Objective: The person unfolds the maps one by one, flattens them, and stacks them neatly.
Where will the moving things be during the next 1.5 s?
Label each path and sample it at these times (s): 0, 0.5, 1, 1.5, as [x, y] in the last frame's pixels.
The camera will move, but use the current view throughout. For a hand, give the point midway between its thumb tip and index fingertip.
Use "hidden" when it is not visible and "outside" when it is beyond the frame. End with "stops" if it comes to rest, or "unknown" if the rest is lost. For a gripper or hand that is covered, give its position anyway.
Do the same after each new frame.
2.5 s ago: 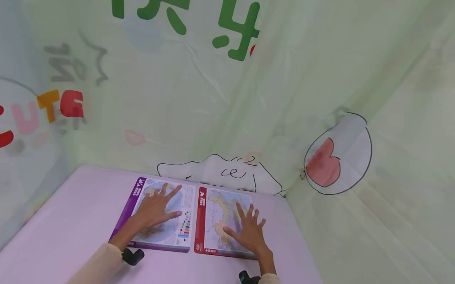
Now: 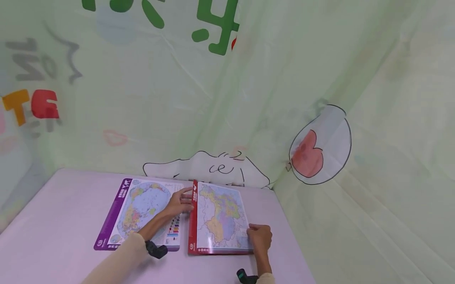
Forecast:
red-edged folding China map: [220, 219] [220, 219] [215, 213] [202, 208]
left hand: [204, 197] [202, 204] [195, 200] [169, 195]
right hand: [260, 228] [260, 229] [257, 219] [260, 210]

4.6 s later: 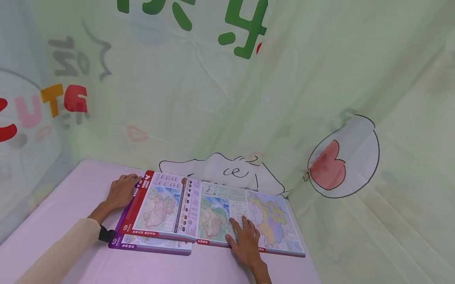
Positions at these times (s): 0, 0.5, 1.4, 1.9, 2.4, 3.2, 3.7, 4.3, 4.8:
purple-edged folding world map: [126, 218] [152, 245] [149, 251] [150, 251] [151, 251] [154, 245] [161, 246] [167, 253] [181, 224]
left hand: [150, 183] [145, 194] [139, 199] [131, 236] [129, 241] [123, 234] [121, 239] [122, 249] [153, 220]
right hand: [239, 226] [239, 226] [241, 223] [209, 250] [201, 258] [204, 249] [216, 249] [227, 253] [232, 232]

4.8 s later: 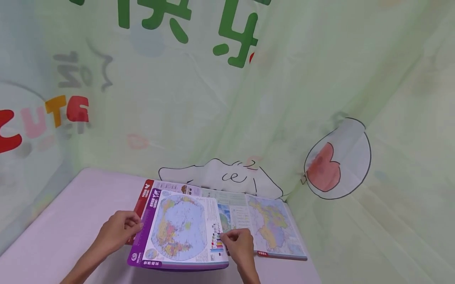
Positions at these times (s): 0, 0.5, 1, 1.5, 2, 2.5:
purple-edged folding world map: [181, 228] [185, 215] [186, 211] [186, 210] [199, 209] [216, 210]
left hand: [154, 225] [163, 214] [165, 210] [161, 210] [158, 209] [149, 208]
right hand: [231, 235] [230, 220] [231, 218] [233, 217] [254, 218] [287, 224]

